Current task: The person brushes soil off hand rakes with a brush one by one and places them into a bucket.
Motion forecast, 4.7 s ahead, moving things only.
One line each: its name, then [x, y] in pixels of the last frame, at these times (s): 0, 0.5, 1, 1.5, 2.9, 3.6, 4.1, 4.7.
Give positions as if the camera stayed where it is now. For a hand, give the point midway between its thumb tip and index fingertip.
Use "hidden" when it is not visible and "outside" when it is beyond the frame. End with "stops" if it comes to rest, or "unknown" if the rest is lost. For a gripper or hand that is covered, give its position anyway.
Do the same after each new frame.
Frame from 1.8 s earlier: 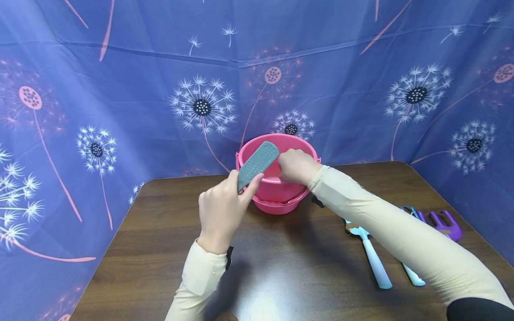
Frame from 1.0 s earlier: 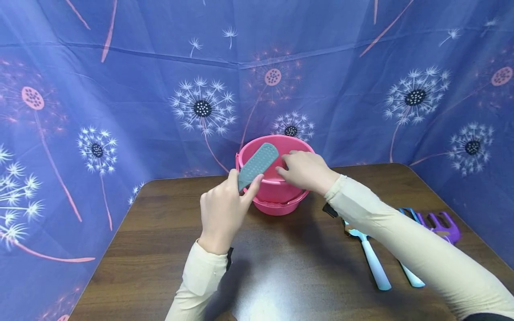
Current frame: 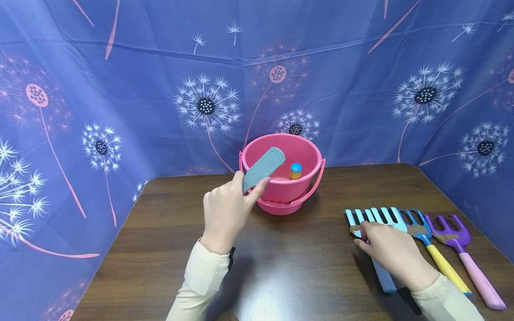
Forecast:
grey-blue scrub brush: [263, 169] [260, 167] [261, 168] [260, 167] [284, 189] [284, 186] [283, 185] [283, 181]
light blue hand rake: [365, 235] [369, 244] [370, 245] [364, 222] [334, 171] stops
left hand: [259, 189] [256, 189] [257, 189] [256, 188] [276, 202] stops
right hand: [367, 246] [376, 258] [374, 254] [368, 228] [328, 188] stops

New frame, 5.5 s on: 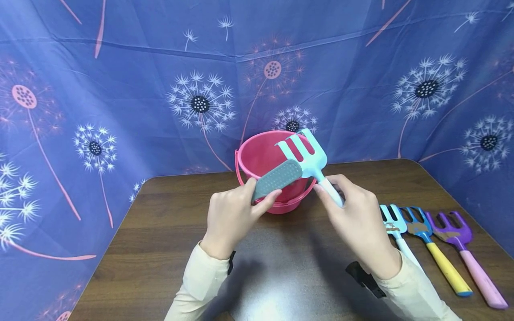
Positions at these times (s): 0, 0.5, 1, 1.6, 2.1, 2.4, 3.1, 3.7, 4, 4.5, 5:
grey-blue scrub brush: [276, 179] [284, 186] [280, 183] [284, 186] [274, 176] [283, 183] [282, 180] [291, 186] [282, 180] stops
light blue hand rake: [321, 178] [326, 176] [323, 177] [322, 178] [320, 180] [324, 178] [324, 178] [320, 181] [318, 179] [308, 190] [314, 185]
left hand: [271, 198] [274, 205] [273, 203] [275, 206] [270, 197] [275, 204] [275, 203] [282, 208] [275, 203] stops
right hand: [325, 187] [329, 185] [329, 186] [329, 187] [327, 189] [330, 187] [330, 189] [327, 189] [324, 190] [310, 200] [314, 198]

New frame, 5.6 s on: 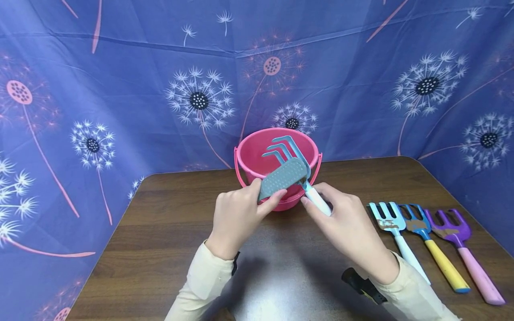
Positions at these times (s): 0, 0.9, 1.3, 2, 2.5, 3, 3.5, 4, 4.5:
grey-blue scrub brush: [282, 178] [280, 177] [282, 182] [291, 188] [280, 178] [289, 183] [286, 175] [271, 167] [263, 164]
light blue hand rake: [308, 187] [307, 187] [317, 182] [315, 188] [308, 189] [304, 193] [302, 193] [298, 196] [297, 196]
left hand: [274, 201] [272, 200] [273, 204] [281, 209] [273, 200] [279, 204] [276, 198] [265, 188] [257, 182]
right hand: [310, 197] [311, 197] [319, 191] [313, 194] [307, 202] [303, 203] [302, 204] [298, 209] [297, 209]

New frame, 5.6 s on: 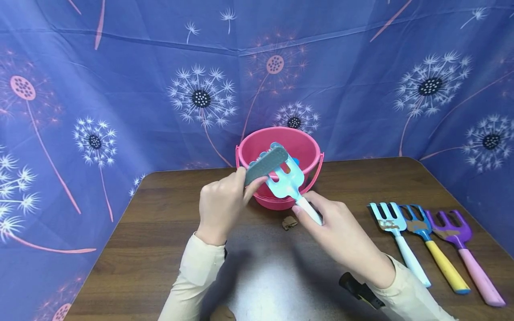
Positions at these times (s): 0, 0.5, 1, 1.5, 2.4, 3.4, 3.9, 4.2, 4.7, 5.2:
grey-blue scrub brush: [264, 166] [254, 162] [277, 175] [288, 179] [290, 179] [246, 159] [240, 155] [235, 154] [247, 159] [248, 160]
light blue hand rake: [298, 197] [305, 193] [313, 180] [310, 183] [308, 185] [299, 189] [297, 192] [302, 189] [319, 153] [301, 159]
left hand: [257, 184] [250, 183] [272, 193] [280, 199] [282, 201] [242, 184] [231, 180] [233, 175] [243, 179] [245, 179]
right hand: [298, 209] [306, 204] [319, 190] [315, 191] [315, 193] [308, 196] [308, 200] [312, 199] [333, 162] [312, 154]

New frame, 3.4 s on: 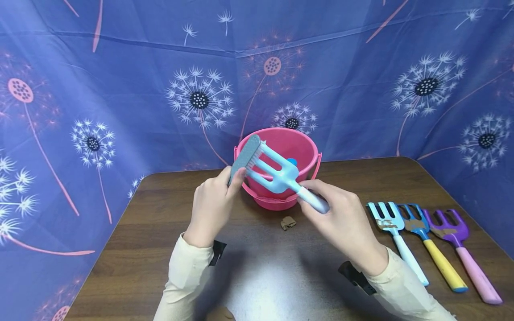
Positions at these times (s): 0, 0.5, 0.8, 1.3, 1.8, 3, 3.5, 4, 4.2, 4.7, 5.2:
grey-blue scrub brush: [244, 160] [238, 155] [233, 154] [245, 159] [245, 160] [250, 163] [253, 165] [253, 166] [254, 167] [255, 168] [258, 167]
light blue hand rake: [296, 188] [294, 192] [298, 189] [310, 155] [295, 160] hidden [298, 166] stops
light blue hand rake: [399, 241] [399, 241] [399, 241] [399, 241] [399, 241] [399, 241] [399, 241] [399, 241] [396, 242] [391, 239] [383, 209]
left hand: [240, 184] [229, 181] [231, 175] [240, 179] [242, 180] [246, 182] [248, 183] [247, 184] [247, 184] [248, 185] [253, 184]
right hand: [306, 195] [305, 199] [310, 199] [330, 162] [309, 155] [298, 162] [325, 175] [400, 242] [410, 247] [405, 242] [398, 212]

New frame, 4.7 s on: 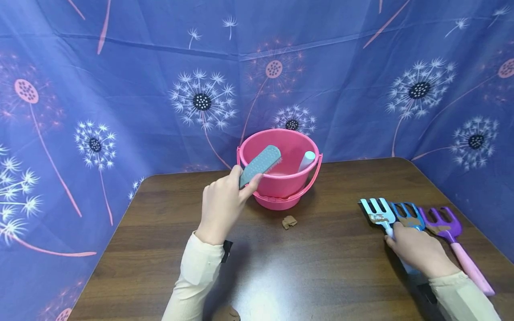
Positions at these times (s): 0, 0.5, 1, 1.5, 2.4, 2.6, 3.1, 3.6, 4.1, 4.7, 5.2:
grey-blue scrub brush: [259, 167] [263, 166] [272, 168] [275, 175] [276, 177] [279, 179] [274, 178] [274, 180] [278, 182] stops
light blue hand rake: [391, 234] [386, 203] [329, 182] [320, 172] [319, 169] [315, 175] [319, 173] [328, 170] [333, 169] [335, 167] [337, 170]
left hand: [253, 183] [258, 183] [269, 182] [272, 187] [274, 188] [274, 193] [273, 190] [271, 191] [275, 192] stops
right hand: [402, 238] [396, 208] [339, 192] [326, 189] [326, 190] [323, 194] [327, 190] [331, 187] stops

